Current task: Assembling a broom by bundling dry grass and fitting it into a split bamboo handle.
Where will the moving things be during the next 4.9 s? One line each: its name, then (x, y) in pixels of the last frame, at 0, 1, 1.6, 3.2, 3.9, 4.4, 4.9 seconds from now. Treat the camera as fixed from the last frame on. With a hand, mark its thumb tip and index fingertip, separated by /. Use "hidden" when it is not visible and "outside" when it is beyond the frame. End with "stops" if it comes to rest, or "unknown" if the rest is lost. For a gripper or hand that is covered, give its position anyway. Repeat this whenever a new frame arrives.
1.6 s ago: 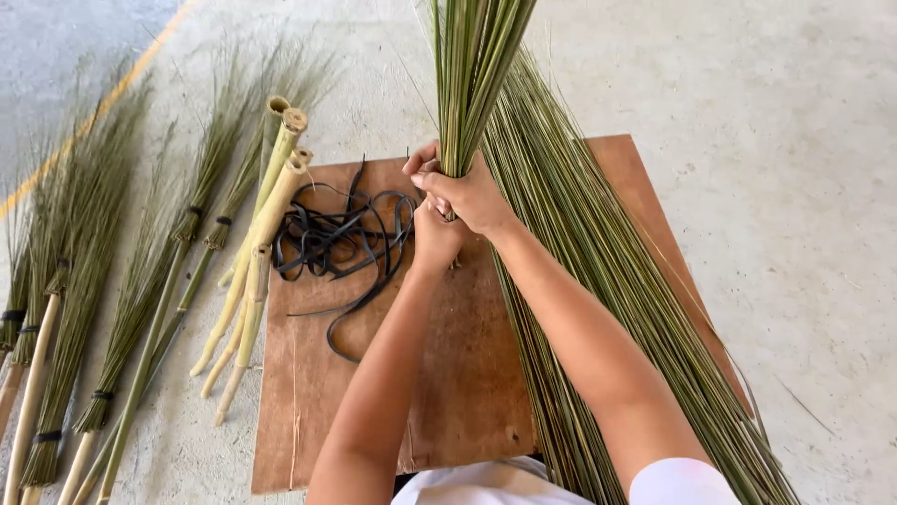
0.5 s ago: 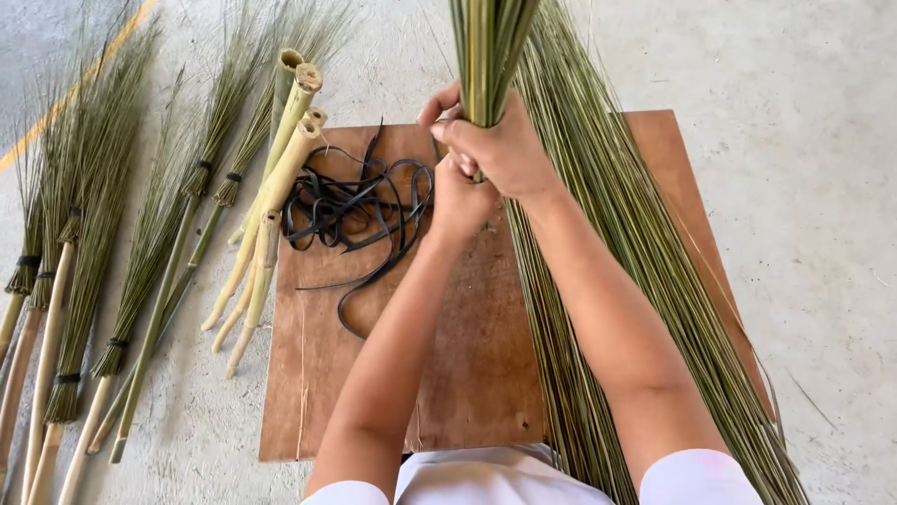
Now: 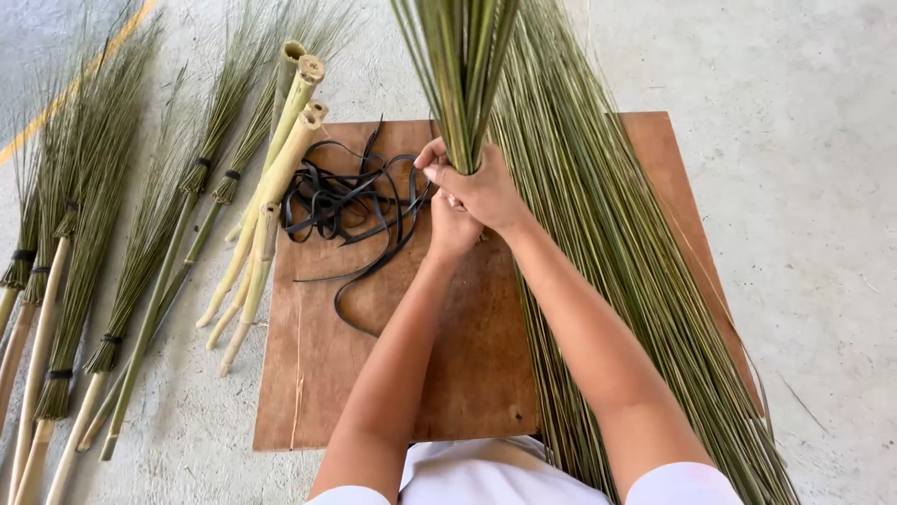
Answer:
bundle of green grass stalks: (461, 84) (441, 94) (441, 93) (447, 98) (458, 108) (457, 111) (506, 116)
small bunch of grass stalks: hidden hidden (562, 241) hidden hidden (569, 147) hidden
left hand: (489, 193)/(483, 186) (503, 188)/(490, 181) (502, 187)/(489, 181) (504, 196)/(493, 181) (510, 199)/(503, 190) (505, 201)/(500, 184) (533, 227)/(516, 186)
right hand: (432, 170)/(425, 168) (521, 230)/(548, 237) (551, 181)/(547, 202) unknown

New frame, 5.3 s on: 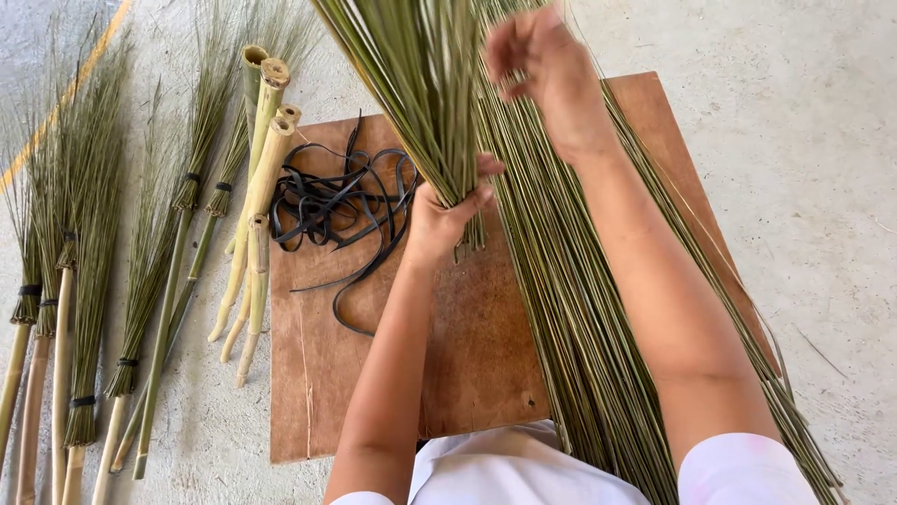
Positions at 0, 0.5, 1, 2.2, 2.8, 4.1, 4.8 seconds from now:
bundle of green grass stalks: (428, 98) (496, 71) (486, 79) (455, 83) (430, 79) (379, 66) (381, 61)
left hand: (488, 187)/(491, 160) (496, 176)/(477, 143) (495, 177)/(460, 139) (476, 188)/(467, 153) (466, 179)/(449, 130) (460, 140)/(460, 144) (450, 137)/(451, 144)
right hand: (544, 25)/(508, 60) (448, 126)/(450, 50) (442, 109)/(444, 117) (404, 152)/(399, 143) (398, 157)/(398, 153) (528, 146)/(537, 171) unknown

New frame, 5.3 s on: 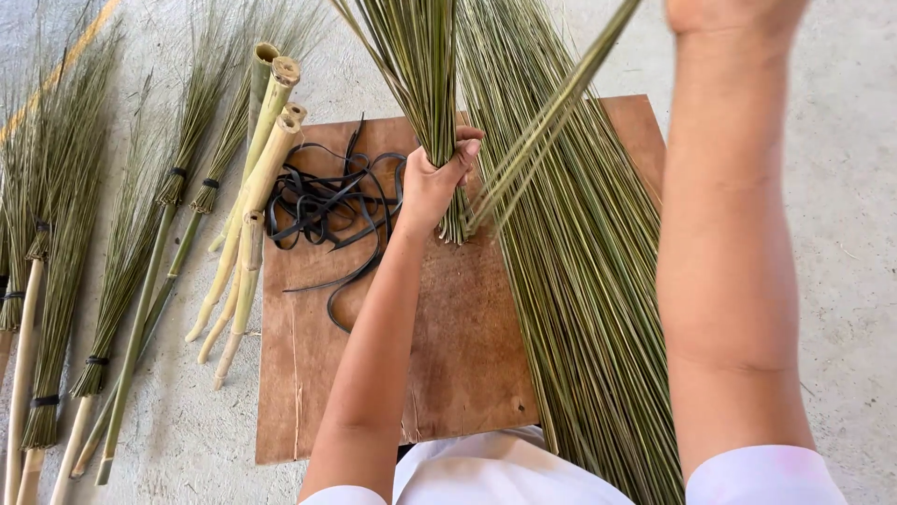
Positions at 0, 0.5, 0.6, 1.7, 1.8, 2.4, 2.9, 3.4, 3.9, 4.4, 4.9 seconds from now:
bundle of green grass stalks: (425, 84) (426, 94) (427, 93) (410, 102) (401, 101) (345, 90) (381, 90) (417, 89) (436, 106) (425, 111) (465, 117)
small bunch of grass stalks: hidden hidden hidden hidden hidden hidden hidden hidden (537, 241) (560, 235) (534, 174)
left hand: (476, 141)/(479, 143) (473, 158)/(480, 148) (473, 162)/(480, 150) (473, 165)/(475, 158) (466, 160)/(467, 154) (431, 136)/(429, 135) (450, 146)/(448, 143) (464, 141)/(462, 124) (480, 165)/(474, 161) (481, 176)/(480, 176) (506, 180)/(505, 176)

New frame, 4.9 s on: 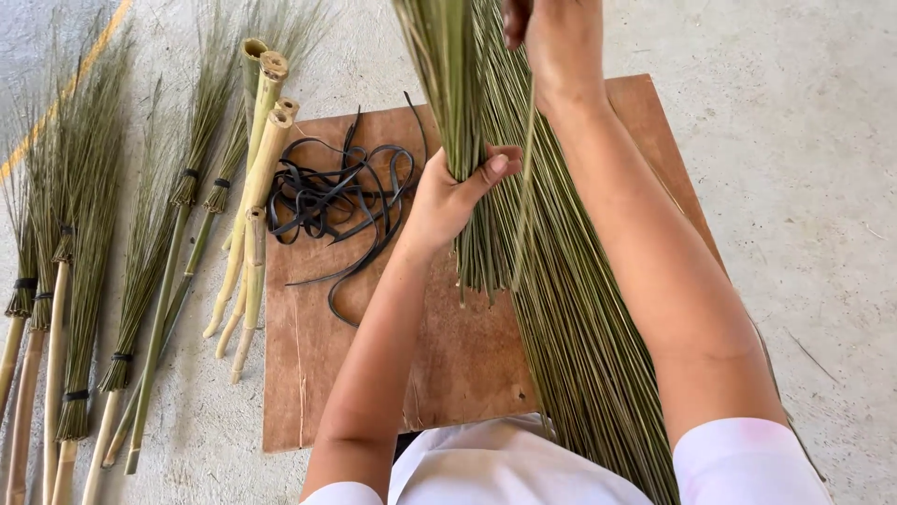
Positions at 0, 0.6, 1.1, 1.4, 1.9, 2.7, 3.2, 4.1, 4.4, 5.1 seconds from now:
bundle of green grass stalks: (454, 98) (419, 43) (440, 75) (506, 77) (500, 49) (495, 19) outside (468, 33) (466, 43) (451, 75)
left hand: (499, 161)/(498, 158) (469, 29)/(451, 9) (474, 123)/(459, 96) (496, 170)/(487, 140) (504, 178)/(480, 148) (501, 176)/(477, 137) (479, 158)/(470, 133) (482, 168)/(470, 137) (484, 171)/(482, 151) (487, 168)/(476, 169)
right hand: outside/(516, 5) (491, 78)/(477, 77) (504, 197)/(497, 164) (457, 148)/(455, 67) (443, 59)/(460, 40) (439, 84)/(452, 66) (418, 104)/(420, 94) (420, 131)/(423, 115) (435, 157)/(420, 126) (509, 196)/(532, 205)

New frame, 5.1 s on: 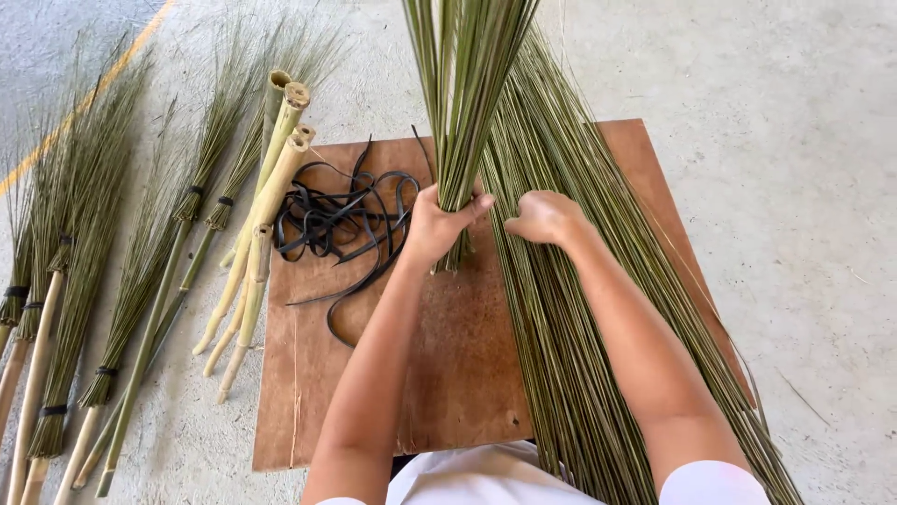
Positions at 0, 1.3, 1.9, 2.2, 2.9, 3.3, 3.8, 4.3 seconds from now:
bundle of green grass stalks: (461, 112) (448, 130) (453, 136) (445, 139) (500, 108) (482, 99) (497, 102) (501, 102)
small bunch of grass stalks: hidden (621, 136) (492, 157) (485, 152) hidden hidden hidden hidden
left hand: (491, 197)/(481, 197) (489, 208)/(476, 207) (497, 227)/(483, 202) (494, 217)/(485, 207) (495, 236)/(476, 189) (497, 216)/(464, 182) (501, 214)/(475, 174) (500, 250)/(483, 209)
right hand: (510, 224)/(533, 233) outside/(646, 10) outside/(511, 46) outside/(515, 56) (457, 147)/(459, 138) (442, 134)/(455, 124) (450, 146)/(458, 128) (450, 169)/(451, 165)

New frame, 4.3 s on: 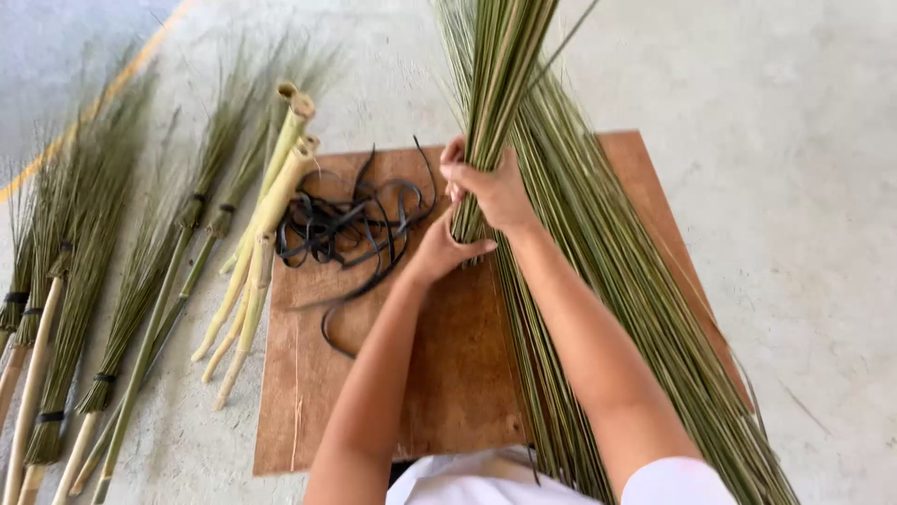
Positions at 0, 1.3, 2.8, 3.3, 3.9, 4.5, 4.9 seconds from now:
bundle of green grass stalks: (495, 98) (448, 111) (249, 116) (364, 96) (400, 96) (382, 114) (368, 118)
left hand: (492, 244)/(476, 204) (461, 161)/(420, 104) (374, 141)/(371, 158) (435, 131)/(420, 139) (465, 151)/(448, 165) (451, 168)/(441, 185) (449, 171)/(437, 190)
right hand: (445, 163)/(445, 159) (416, 181)/(415, 175) (406, 225)/(408, 188) (409, 237)/(407, 207) (411, 225)/(418, 160) (471, 227)/(504, 229) (483, 243)/(506, 246)

